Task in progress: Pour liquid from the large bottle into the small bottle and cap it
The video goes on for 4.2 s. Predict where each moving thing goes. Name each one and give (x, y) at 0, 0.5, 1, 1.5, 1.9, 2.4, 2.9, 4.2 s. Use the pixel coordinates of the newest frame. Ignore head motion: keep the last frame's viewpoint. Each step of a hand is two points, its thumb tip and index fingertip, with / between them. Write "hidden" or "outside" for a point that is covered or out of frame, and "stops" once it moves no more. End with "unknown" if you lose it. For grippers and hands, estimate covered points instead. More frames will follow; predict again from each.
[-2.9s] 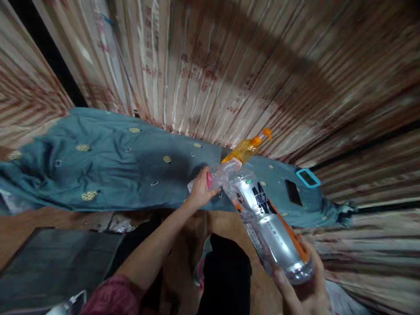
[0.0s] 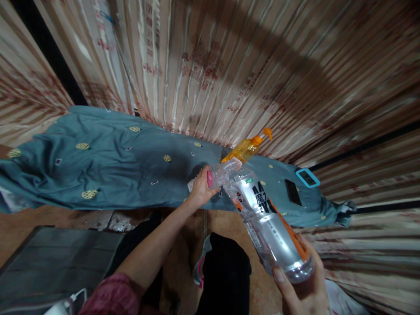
right hand: (274, 258)/(303, 237) (273, 257)/(303, 237) (273, 257)/(302, 237) (274, 257)/(302, 237) (275, 258)/(302, 238) (275, 261)/(298, 237) (262, 255)/(297, 237) (261, 257)/(295, 244)

